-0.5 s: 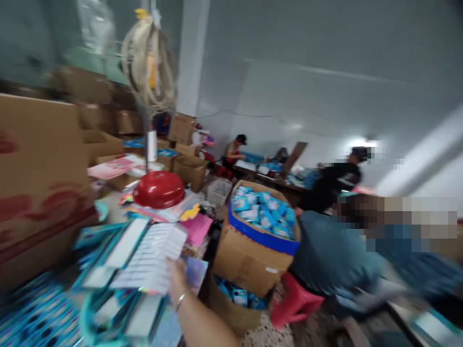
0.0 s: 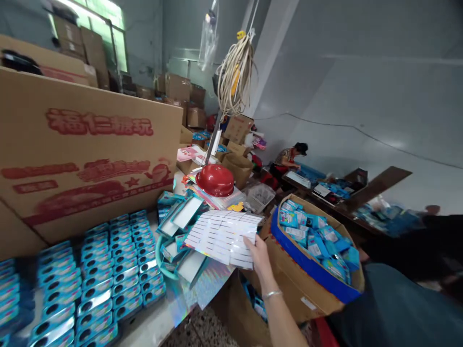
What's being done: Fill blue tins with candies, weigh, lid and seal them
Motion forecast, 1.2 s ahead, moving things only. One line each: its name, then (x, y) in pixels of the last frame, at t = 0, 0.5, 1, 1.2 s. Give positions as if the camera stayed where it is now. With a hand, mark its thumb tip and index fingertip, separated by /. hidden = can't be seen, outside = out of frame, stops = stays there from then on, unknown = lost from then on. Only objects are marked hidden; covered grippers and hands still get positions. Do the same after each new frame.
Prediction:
white sheet of seal strips: (224, 237) (249, 231) (163, 260) (158, 272)
right hand: (245, 237)/(245, 233) (265, 243)/(259, 232) (189, 251)/(183, 247) (189, 236)/(189, 240)

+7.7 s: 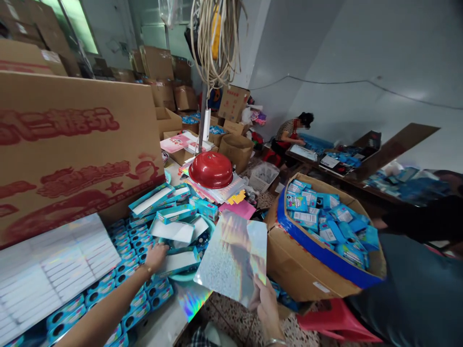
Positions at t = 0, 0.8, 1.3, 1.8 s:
holographic silver sheet: (233, 258) (238, 238) (241, 227) (241, 227)
teal carton with white panel: (179, 261) (146, 201) stops
teal carton with white panel: (172, 231) (172, 231) (172, 231) (175, 241)
left hand: (165, 252)/(168, 253) (128, 205)/(130, 202) (128, 201)/(125, 202) (115, 274)/(114, 273)

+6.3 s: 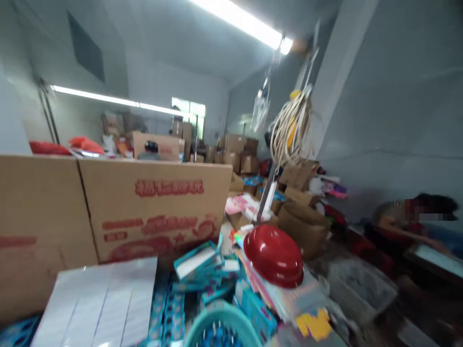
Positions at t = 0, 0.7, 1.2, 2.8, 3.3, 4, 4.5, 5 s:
teal basin of blue lids: (221, 334) hidden hidden outside stops

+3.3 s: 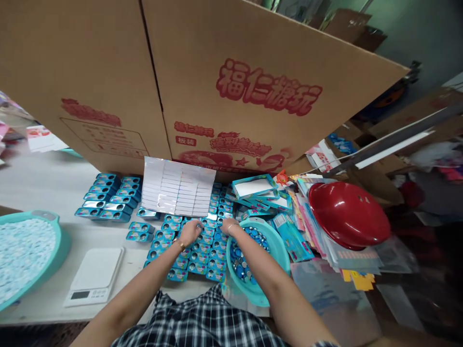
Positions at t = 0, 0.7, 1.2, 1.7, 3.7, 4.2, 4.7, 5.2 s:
handful of blue lids: hidden hidden hidden (179, 240) hidden hidden hidden (160, 255)
left hand: (200, 230)/(203, 229) (202, 227)/(201, 224) (203, 224)/(201, 222) (181, 228)/(186, 227) (178, 233)/(179, 229) (183, 235)/(180, 234) (186, 235)/(181, 232) (167, 245)/(171, 238)
right hand: (218, 219)/(222, 219) (220, 231)/(223, 224) (221, 224)/(224, 224) (225, 220)/(224, 218) (212, 238)/(210, 234) (201, 239)/(202, 234) (201, 236)/(205, 234) (208, 220)/(207, 220)

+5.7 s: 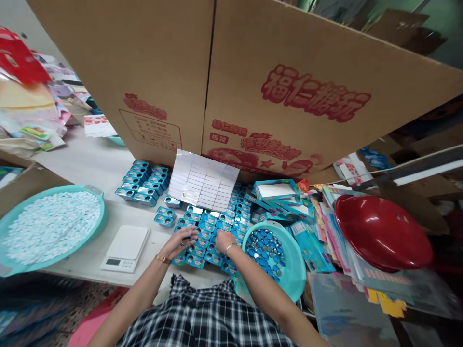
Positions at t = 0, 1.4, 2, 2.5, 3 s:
left hand: (193, 231)/(196, 228) (192, 234)/(194, 232) (196, 231)/(196, 229) (199, 230)/(199, 228) (206, 227)/(200, 222)

